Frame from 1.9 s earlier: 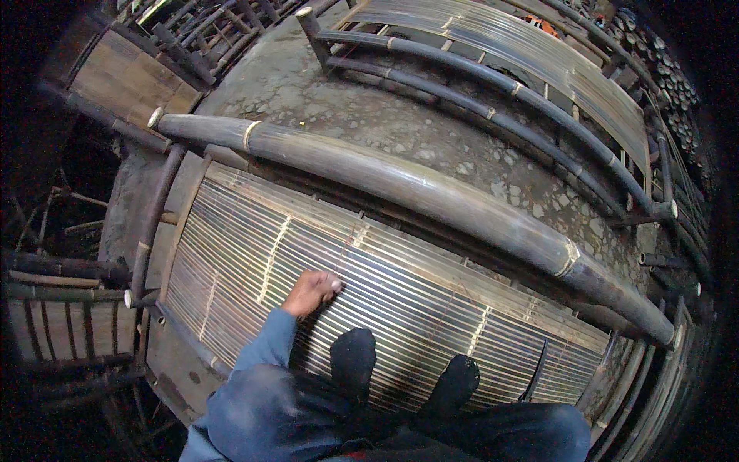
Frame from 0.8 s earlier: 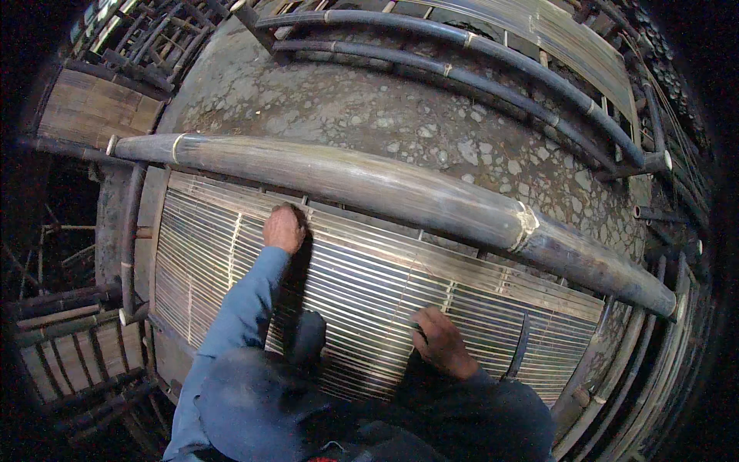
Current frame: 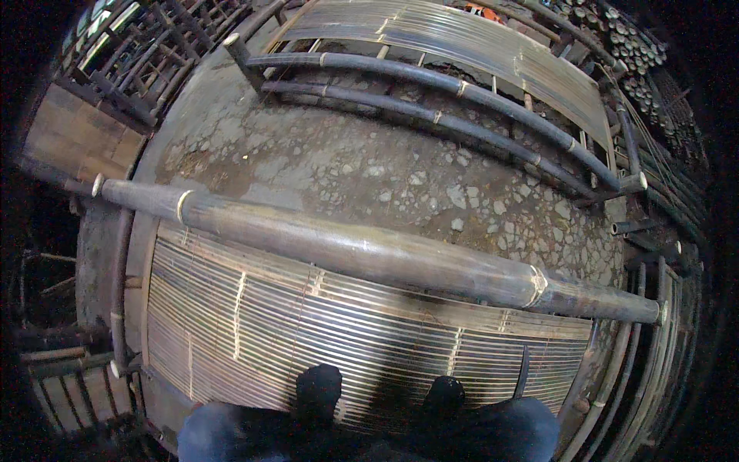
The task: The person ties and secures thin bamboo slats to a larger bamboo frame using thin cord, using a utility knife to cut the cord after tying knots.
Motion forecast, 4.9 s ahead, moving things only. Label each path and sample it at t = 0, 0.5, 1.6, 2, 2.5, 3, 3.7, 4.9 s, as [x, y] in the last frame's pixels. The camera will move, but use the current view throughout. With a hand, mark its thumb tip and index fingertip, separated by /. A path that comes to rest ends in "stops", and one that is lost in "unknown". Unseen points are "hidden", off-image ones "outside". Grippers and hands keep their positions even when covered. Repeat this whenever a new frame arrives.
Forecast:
long knife with dark handle: [523, 372] [527, 384] outside outside hidden [648, 246] [612, 293] [530, 240]
left hand: [199, 399]/[200, 403] [397, 260]/[408, 213] [471, 236]/[464, 155] [478, 296]/[467, 234] [527, 269]/[495, 273] [511, 281]/[486, 283] [494, 331]/[470, 330] [443, 78]/[438, 79]
right hand: [525, 399]/[535, 393] [505, 411]/[522, 407] outside outside [645, 307]/[639, 292] [598, 285]/[606, 285] [590, 309]/[594, 320] [534, 232]/[523, 231]

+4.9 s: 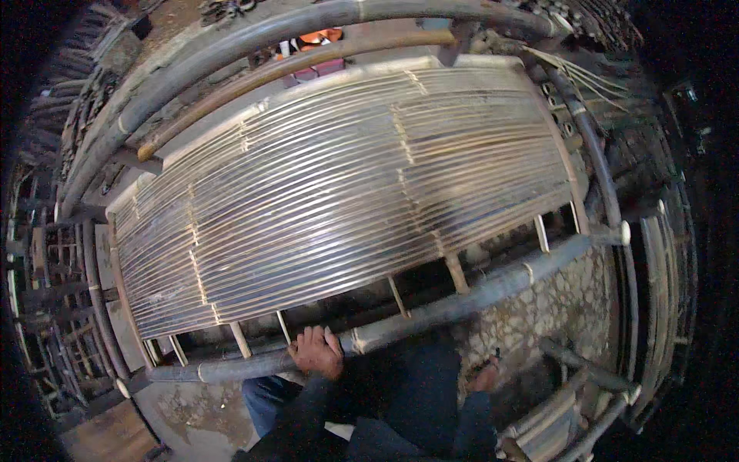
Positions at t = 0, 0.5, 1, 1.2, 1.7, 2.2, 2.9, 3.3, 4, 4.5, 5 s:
long knife with dark handle: [491, 362] [502, 346] [494, 358] [491, 363] [482, 378] stops
thin reddish cord: hidden hidden hidden hidden [280, 332] [272, 342] [303, 328] [291, 359] [310, 336] [328, 317] [387, 351]
left hand: [326, 331]/[321, 333] [336, 330]/[331, 337] [315, 352]/[286, 344] [308, 345]/[312, 341] [229, 365]/[235, 365] [222, 370]/[229, 372] [269, 434]/[265, 434] [198, 379]/[180, 383] [251, 454]/[248, 455] [176, 400]/[170, 397] [173, 332]/[159, 322]
right hand: [492, 353]/[482, 355] [488, 323]/[485, 325] [488, 308]/[496, 300] [461, 310]/[466, 304] [426, 305]/[420, 291] [451, 319]/[450, 315] [501, 293]/[510, 287] [478, 271]/[485, 253] [266, 360]/[272, 361] [395, 356]/[403, 346] [407, 368]/[407, 369]

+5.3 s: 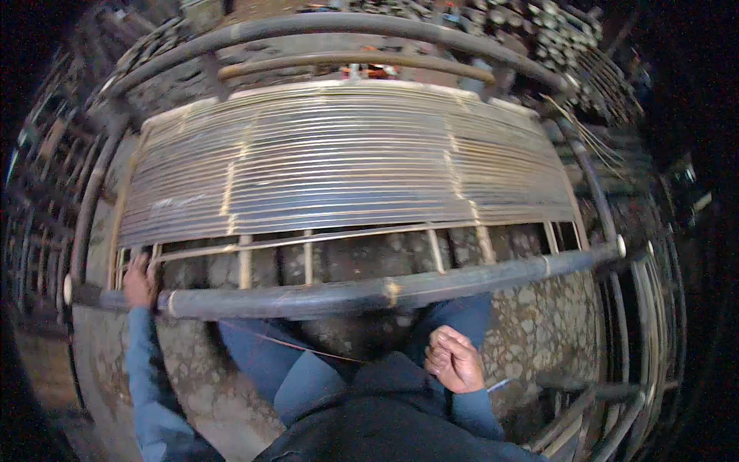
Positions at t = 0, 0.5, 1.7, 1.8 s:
thin reddish cord: [329, 355] [338, 361] stops
thin bamboo slat: [341, 234] [424, 267] [388, 270] [382, 269]
left hand: [156, 265]/[147, 255] [288, 260]/[290, 250] [393, 272]/[387, 271] [389, 271]/[382, 271]
right hand: [447, 337]/[444, 342] [409, 341]/[404, 349] [417, 342]/[410, 350] [417, 342]/[411, 348]

